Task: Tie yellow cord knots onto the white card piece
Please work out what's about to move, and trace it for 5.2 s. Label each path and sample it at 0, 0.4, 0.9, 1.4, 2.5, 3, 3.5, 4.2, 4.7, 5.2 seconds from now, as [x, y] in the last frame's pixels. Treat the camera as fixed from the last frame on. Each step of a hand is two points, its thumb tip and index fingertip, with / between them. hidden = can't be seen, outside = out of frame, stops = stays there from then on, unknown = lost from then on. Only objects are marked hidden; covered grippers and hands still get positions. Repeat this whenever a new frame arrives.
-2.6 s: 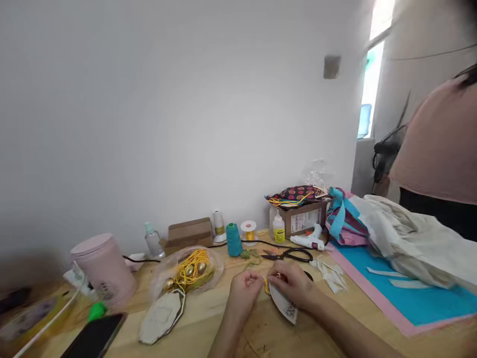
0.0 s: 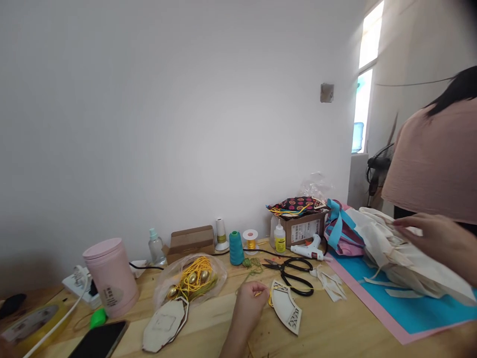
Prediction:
white fan-shaped card piece: [285, 306] [286, 313] [281, 316] [278, 309] [270, 323] [275, 318] stops
yellow cord: [270, 297] [269, 294] [265, 286] [264, 286] [260, 293] [265, 289] stops

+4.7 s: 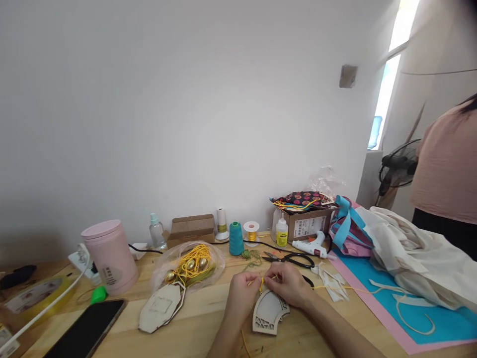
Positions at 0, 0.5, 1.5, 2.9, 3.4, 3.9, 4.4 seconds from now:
right hand: [269, 277]/[266, 283] [270, 276]/[266, 281] [271, 273]/[270, 277] [267, 278]/[259, 272] [267, 279]/[264, 280] stops

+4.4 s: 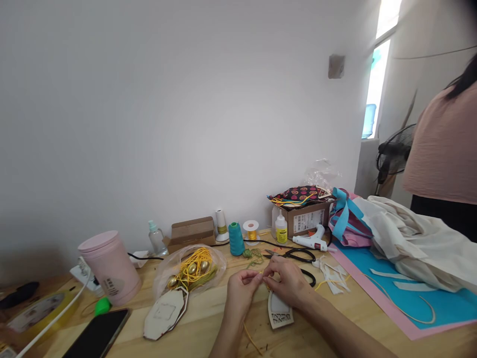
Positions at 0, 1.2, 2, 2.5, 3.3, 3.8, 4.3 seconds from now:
right hand: [269, 277]/[265, 278] [268, 277]/[265, 278] [268, 278]/[267, 279] [270, 279]/[269, 280] [427, 255]/[380, 266] [300, 273]/[317, 288] [314, 251]/[318, 258]

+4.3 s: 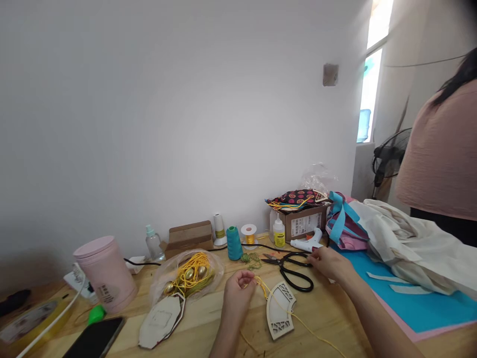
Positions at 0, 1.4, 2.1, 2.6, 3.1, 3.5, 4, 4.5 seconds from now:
white fan-shaped card piece: [279, 309] [277, 317] [277, 319] [278, 325] [278, 331] [280, 331] [281, 322] [281, 324]
left hand: [257, 279]/[254, 276] [261, 283]/[261, 285] [262, 285]/[263, 287] [261, 289]/[263, 288] [260, 294]/[263, 289] [260, 294]/[262, 289] [263, 291]/[265, 294] [262, 293]/[265, 293]
right hand: [311, 255]/[315, 263] [266, 275]/[264, 282] [263, 280]/[257, 275] [263, 285]/[263, 294] [263, 293]/[262, 295] [264, 293]/[260, 293] [269, 286]/[266, 291] [267, 287]/[264, 292]

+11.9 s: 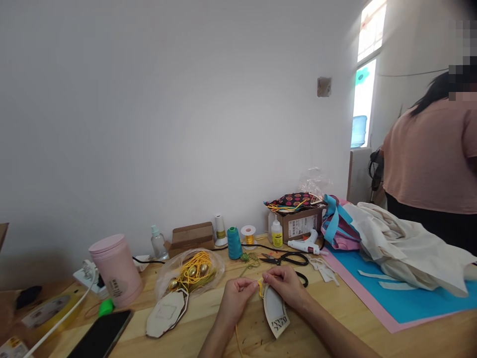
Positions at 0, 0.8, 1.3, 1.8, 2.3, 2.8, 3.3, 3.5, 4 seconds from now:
left hand: [260, 282]/[262, 286] [257, 281]/[261, 285] [264, 281]/[269, 285] [262, 282]/[267, 284] [263, 281]/[267, 284] [260, 278]/[264, 285] [260, 278]/[262, 283] [259, 278]/[261, 283] [260, 282]/[260, 276]
right hand: [264, 273]/[264, 285] [270, 275]/[267, 278] [275, 283]/[264, 282] [266, 282]/[257, 279] [267, 285]/[263, 289] [266, 282]/[262, 283] stops

